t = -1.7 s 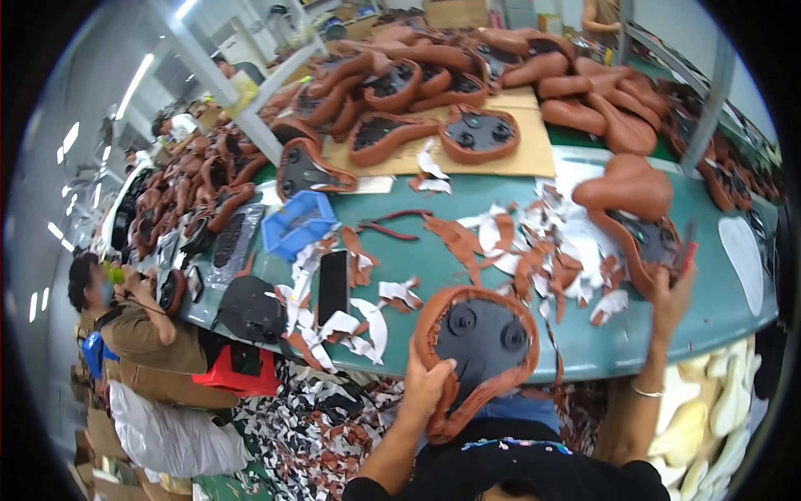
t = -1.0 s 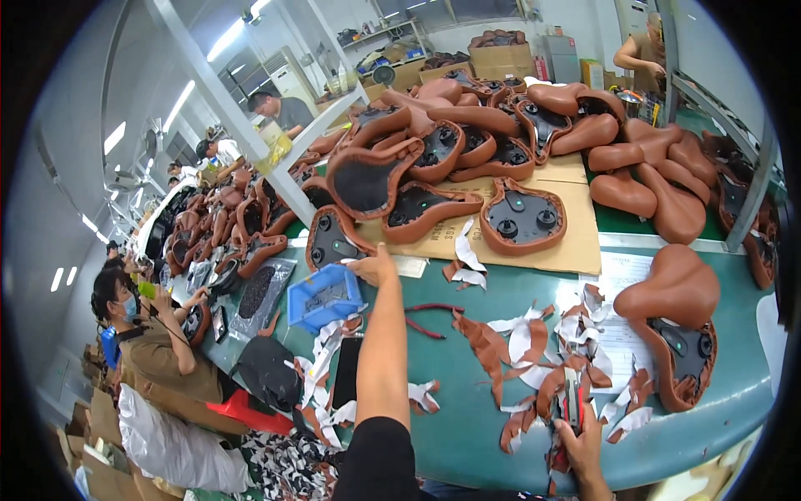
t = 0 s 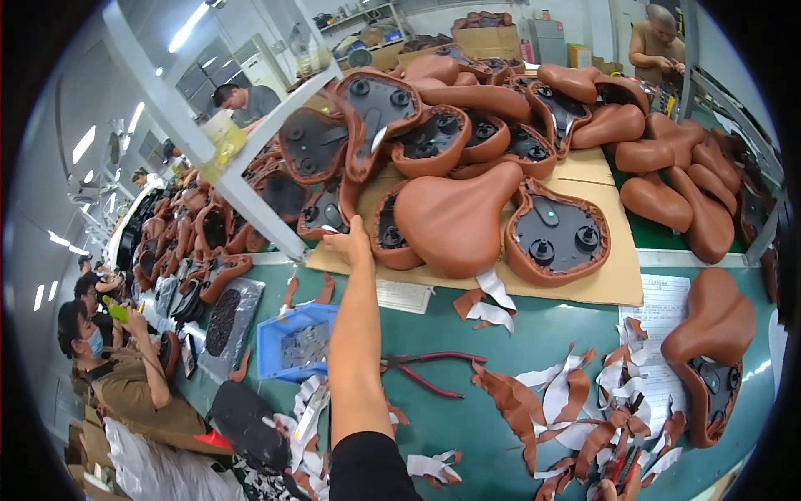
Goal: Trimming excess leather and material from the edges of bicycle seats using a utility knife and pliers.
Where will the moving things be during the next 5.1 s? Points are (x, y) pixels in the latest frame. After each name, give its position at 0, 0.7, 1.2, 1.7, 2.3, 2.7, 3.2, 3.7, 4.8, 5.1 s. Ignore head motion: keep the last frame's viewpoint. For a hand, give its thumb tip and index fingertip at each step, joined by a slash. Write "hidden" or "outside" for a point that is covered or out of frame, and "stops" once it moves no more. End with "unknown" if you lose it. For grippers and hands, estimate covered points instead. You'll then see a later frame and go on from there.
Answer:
red utility knife: (626, 468) (617, 456) (614, 461) (613, 461) (602, 457) (604, 456) (671, 212) (660, 201) outside (611, 483)
brown bicycle seat: (456, 219) (456, 219) (456, 219) (468, 213) (350, 110) (358, 139) (358, 139) (358, 139) hidden hidden
brown bicycle seat: (376, 115) (358, 161) (369, 224) stops
brown bicycle seat: (556, 235) (556, 235) (556, 235) (556, 235) (556, 235) (560, 225) (440, 114) (380, 118) stops
brown bicycle seat: (655, 203) (655, 203) (655, 203) (655, 203) (655, 203) (655, 203) (655, 203) (648, 198) (511, 475) (513, 490)
left hand: (358, 215)/(328, 233) (351, 207)/(327, 229) (291, 207)/(277, 219) (443, 223)/(407, 213) (388, 150)/(368, 111) (563, 292)/(581, 250) (442, 173)/(448, 132) (374, 208)/(382, 182) (476, 440)/(493, 429) (505, 457)/(498, 440)
right hand: (603, 479)/(617, 461) (597, 477)/(611, 459) (594, 482)/(606, 463) (594, 474)/(609, 457) (584, 479)/(604, 462) (593, 478)/(607, 455) (656, 210)/(657, 200) (656, 194)/(658, 193) outside (613, 497)/(610, 481)

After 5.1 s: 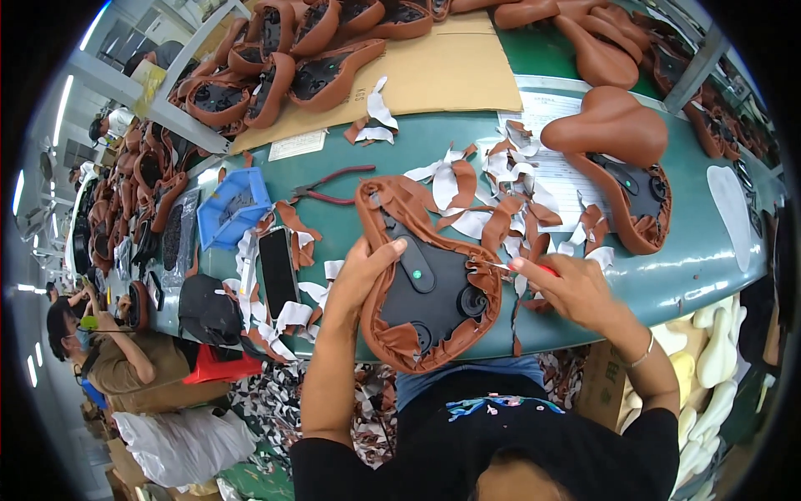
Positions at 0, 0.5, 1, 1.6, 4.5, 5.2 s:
red utility knife: (528, 268) (516, 325) (541, 226) (533, 268) (550, 331) (660, 92)
brown bicycle seat: (425, 283) (427, 302) (450, 306) (453, 306) (263, 30) (263, 30)
left hand: (400, 239)/(398, 236) (396, 269)/(387, 266) (406, 299)/(369, 283) (450, 264)/(451, 279) (348, 241)/(333, 233) (489, 220)/(489, 184)
right hand: (542, 293)/(520, 258) (525, 346)/(524, 306) (519, 242)/(532, 198) (546, 295)/(519, 262) (535, 350)/(545, 324) (649, 103)/(661, 101)

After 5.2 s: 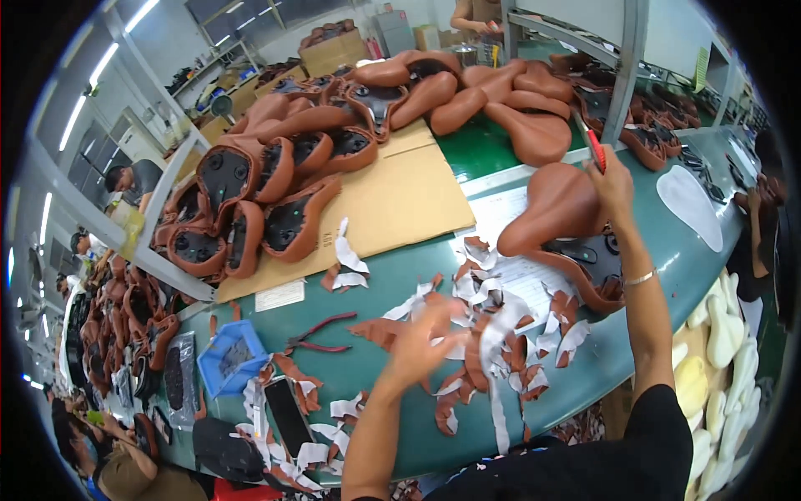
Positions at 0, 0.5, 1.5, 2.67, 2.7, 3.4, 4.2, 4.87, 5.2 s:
red utility knife: (593, 148) (604, 203) (514, 390) (518, 376) (525, 377) (497, 368) (542, 395) (517, 373) (547, 420)
brown bicycle seat: (554, 207) (541, 236) (442, 423) (447, 431) (449, 431) (446, 403) (474, 430) (462, 431) (490, 453)
pile of brown and white leather scraps: (482, 332) (537, 405) hidden hidden hidden hidden hidden hidden hidden
left hand: (467, 341)/(460, 307) (579, 412)/(579, 382) (413, 393)/(406, 392) (477, 406)/(469, 395) (476, 405)/(468, 398) (439, 361)/(432, 360) (215, 461)/(267, 497) (457, 438)/(424, 423) (504, 449)/(463, 433)
right hand: (586, 165)/(596, 156) (587, 212)/(593, 216) (534, 394)/(504, 383) (521, 402)/(511, 367) (534, 395)/(523, 363) (522, 386)/(501, 364) (562, 405)/(531, 388) (550, 388)/(526, 364) (552, 441)/(556, 409)

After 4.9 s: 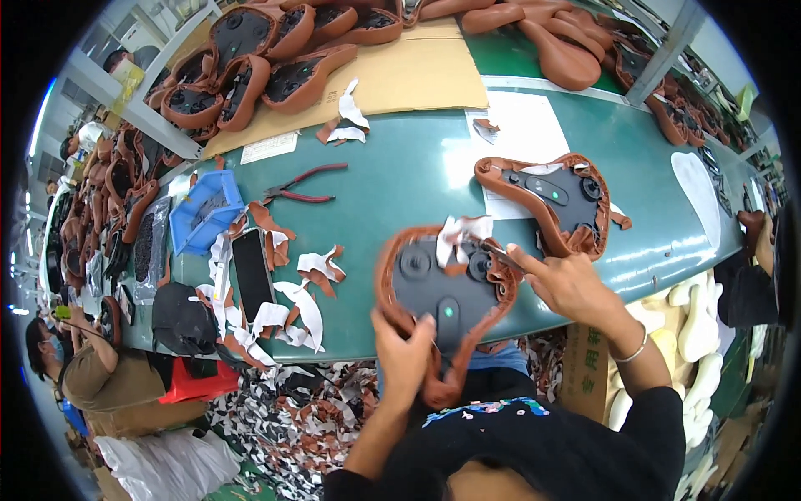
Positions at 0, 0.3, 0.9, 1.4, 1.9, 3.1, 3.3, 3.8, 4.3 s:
red utility knife: (508, 258) (527, 325) (638, 200) (616, 207) (533, 279) (552, 208) (486, 271) (509, 286) (521, 319)
brown bicycle seat: (444, 301) (481, 320) (415, 351) (186, 45) (235, 71) stops
brown bicycle seat: (556, 198) (556, 198) (556, 198) (553, 209) (418, 296) (432, 306) (435, 324) (437, 303) (446, 308)
left hand: (431, 319)/(397, 299) (482, 341)/(440, 314) (396, 340)/(380, 297) (430, 137)/(430, 151) (379, 252)/(381, 241) (387, 307)/(340, 296) (470, 274)/(464, 255) (362, 212)/(386, 218) (431, 271)/(394, 245)
right hand: (539, 285)/(520, 248) (528, 352)/(539, 314) (624, 213)/(640, 193) (601, 215)/(605, 206) (532, 294)/(537, 263) (532, 233)/(541, 203) (492, 300)/(494, 254) (531, 316)/(517, 279) (539, 342)/(531, 306)

